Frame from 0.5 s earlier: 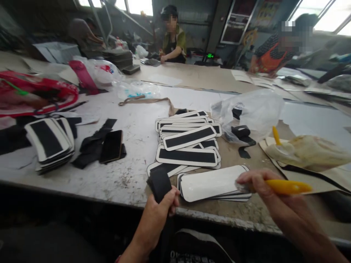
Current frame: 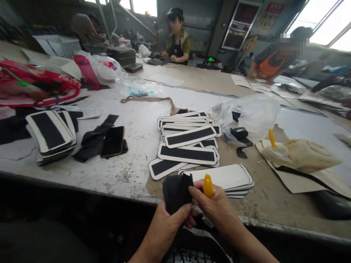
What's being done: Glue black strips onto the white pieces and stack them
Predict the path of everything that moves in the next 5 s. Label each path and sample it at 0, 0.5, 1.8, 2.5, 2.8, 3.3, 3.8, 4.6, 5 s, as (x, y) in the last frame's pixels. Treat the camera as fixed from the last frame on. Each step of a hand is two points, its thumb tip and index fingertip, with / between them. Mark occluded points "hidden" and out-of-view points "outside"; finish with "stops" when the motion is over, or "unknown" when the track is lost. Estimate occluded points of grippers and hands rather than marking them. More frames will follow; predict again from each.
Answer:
yellow-handled glue brush: (208, 194) (267, 185) (195, 175) (243, 169) (238, 167) (235, 167) (247, 167) (259, 172) (263, 179)
bundle of black strips: (175, 196) (173, 212) (172, 176) (171, 174) (172, 172) (172, 171) (175, 171) (165, 173) (161, 173)
black strip: (187, 187) (238, 217) (212, 190) (207, 182) (205, 183) (203, 183) (205, 181) (211, 178) (208, 177)
left hand: (195, 201)/(195, 208) (191, 220)/(188, 221) (188, 181)/(184, 189) (187, 181)/(181, 190) (188, 181)/(180, 192) (187, 181)/(181, 193) (192, 179)/(183, 194) (184, 176)/(177, 178) (178, 173)/(170, 170)
right hand: (188, 187)/(192, 194) (243, 175)/(243, 179) (191, 178)/(194, 178) (237, 173)/(239, 176) (233, 172)/(237, 174) (231, 173)/(235, 173) (239, 168)/(245, 172) (241, 171)/(251, 178) (242, 171)/(250, 180)

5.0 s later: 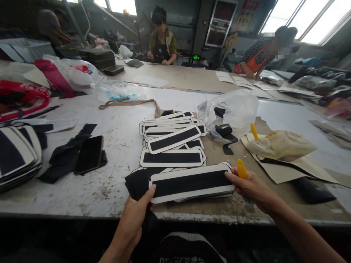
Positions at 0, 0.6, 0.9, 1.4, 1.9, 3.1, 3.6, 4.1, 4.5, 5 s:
yellow-handled glue brush: (244, 178) (246, 181) (246, 182) (222, 143) (237, 162) (241, 174) (228, 184) (207, 181) (215, 180) (249, 175)
bundle of black strips: (139, 186) (135, 188) (135, 189) (134, 168) (148, 183) (156, 183) stops
white rounded piece: (192, 183) (193, 185) (192, 186) (176, 146) stops
black strip: (192, 183) (193, 185) (192, 186) (176, 146) stops
left hand: (157, 184)/(152, 180) (154, 184)/(149, 177) (154, 185)/(149, 177) (142, 151)/(142, 155) (167, 185)/(162, 190) (173, 190)/(168, 195) (173, 190)/(168, 195) (169, 190)/(167, 194) (169, 191)/(167, 195) (172, 189)/(167, 192)
right hand: (224, 173)/(234, 180) (227, 174)/(232, 182) (227, 176)/(232, 182) (208, 136)/(214, 145) (234, 146)/(221, 161) (229, 169)/(233, 173) (221, 178)/(220, 180) (189, 176)/(194, 182) (202, 175)/(206, 181) (238, 169)/(239, 173)

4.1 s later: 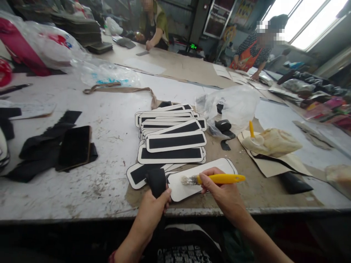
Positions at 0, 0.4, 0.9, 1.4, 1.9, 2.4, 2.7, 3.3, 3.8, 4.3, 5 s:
yellow-handled glue brush: (214, 179) (220, 177) (251, 171) (279, 178) (209, 195) (214, 199) (211, 197) (267, 169) (187, 173) (184, 173) (210, 168)
bundle of black strips: (157, 183) (155, 183) (156, 182) (147, 187) (172, 204) (173, 210) (171, 208) (156, 225) (153, 182) stops
black strip: hidden hidden hidden hidden (186, 198) (194, 193) (192, 191) (260, 213) (202, 185) (200, 184) (197, 182)
left hand: (172, 188)/(169, 191) (171, 188)/(168, 192) (175, 187)/(168, 189) (169, 187)/(164, 191) (196, 208)/(194, 223) (199, 213)/(194, 212) (197, 211)/(190, 209) (182, 226)/(176, 233) (171, 186)/(167, 187) (172, 185)/(168, 189) (172, 185)/(166, 194)
right hand: (196, 174)/(199, 180) (207, 172)/(210, 177) (241, 166)/(241, 169) (259, 169)/(253, 174) (187, 198)/(191, 202) (199, 192)/(200, 200) (197, 188)/(199, 196) (239, 168)/(241, 175) (183, 180)/(186, 185) (180, 179)/(182, 182) (206, 176)/(208, 176)

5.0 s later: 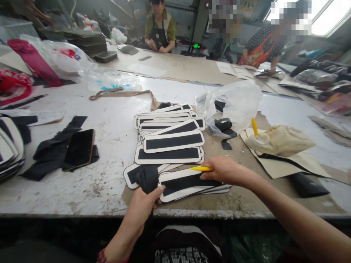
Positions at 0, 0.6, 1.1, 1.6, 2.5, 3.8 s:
yellow-handled glue brush: (206, 169) (221, 165) (224, 164) (223, 164) (219, 167) (248, 172)
bundle of black strips: (147, 180) (148, 179) (151, 177) (154, 176) (152, 177) (135, 184)
black strip: (192, 183) (188, 184) (186, 184) (186, 184) (184, 183) (188, 185)
right hand: (201, 177)/(204, 177) (217, 171)/(219, 170) (219, 171)/(222, 174) (219, 170)/(221, 171) (217, 172)/(218, 169) (231, 168)/(231, 173)

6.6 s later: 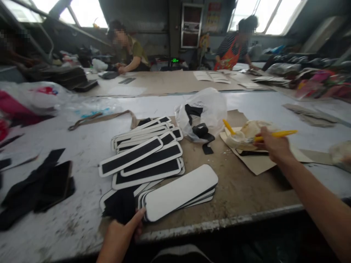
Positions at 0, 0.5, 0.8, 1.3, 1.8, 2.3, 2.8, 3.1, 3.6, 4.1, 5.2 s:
yellow-handled glue brush: (270, 136) (186, 194) (171, 200) (192, 191) (219, 177) (226, 176) (150, 210) (130, 219) (167, 216) (216, 196) (161, 191)
bundle of black strips: (122, 207) (122, 210) (126, 207) (128, 208) (125, 207) (126, 206) (94, 234) (99, 238) (131, 243) (107, 237) (118, 218)
black strip: hidden hidden hidden hidden hidden hidden hidden (109, 228) (146, 219) (207, 214) (174, 201)
left hand: (145, 208)/(141, 213) (145, 211)/(140, 214) (146, 213)/(142, 208) (145, 212)/(141, 221) (147, 210)/(144, 214) (148, 210)/(143, 226) (109, 226)/(123, 228) (115, 240)/(129, 250) (143, 244)/(156, 253) (131, 236)/(132, 235) (136, 215)/(138, 218)
right hand: (257, 127)/(258, 135) (177, 186)/(176, 193) (160, 192)/(164, 199) (180, 183)/(185, 192) (209, 171)/(212, 180) (213, 169)/(216, 177) (129, 210)/(137, 216) (102, 228)/(122, 231) (146, 208)/(160, 218) (194, 201)/(211, 207) (155, 200)/(161, 200)

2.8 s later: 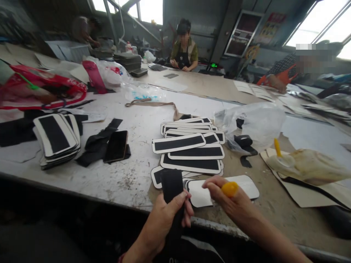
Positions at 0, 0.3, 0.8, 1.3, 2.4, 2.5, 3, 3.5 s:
yellow-handled glue brush: (226, 191) (209, 192) (239, 204) (286, 206) (207, 182) stops
bundle of black strips: (173, 191) (177, 197) (193, 212) (168, 199) (173, 189) (173, 192) (202, 228) (202, 227)
black strip: hidden (188, 192) (214, 198) (272, 218) (220, 195) stops
left hand: (189, 190)/(192, 197) (197, 202)/(200, 216) (211, 217)/(213, 230) (191, 207)/(184, 207) (191, 192)/(185, 196) (189, 195)/(186, 202) (180, 218)/(197, 209) (179, 218)/(196, 208)
right hand: (208, 185)/(207, 193) (187, 190)/(196, 199) (219, 189)/(224, 202) (258, 201)/(273, 214) (201, 188)/(205, 190) (202, 188)/(204, 189) (203, 189)/(207, 191) (202, 190)/(207, 191)

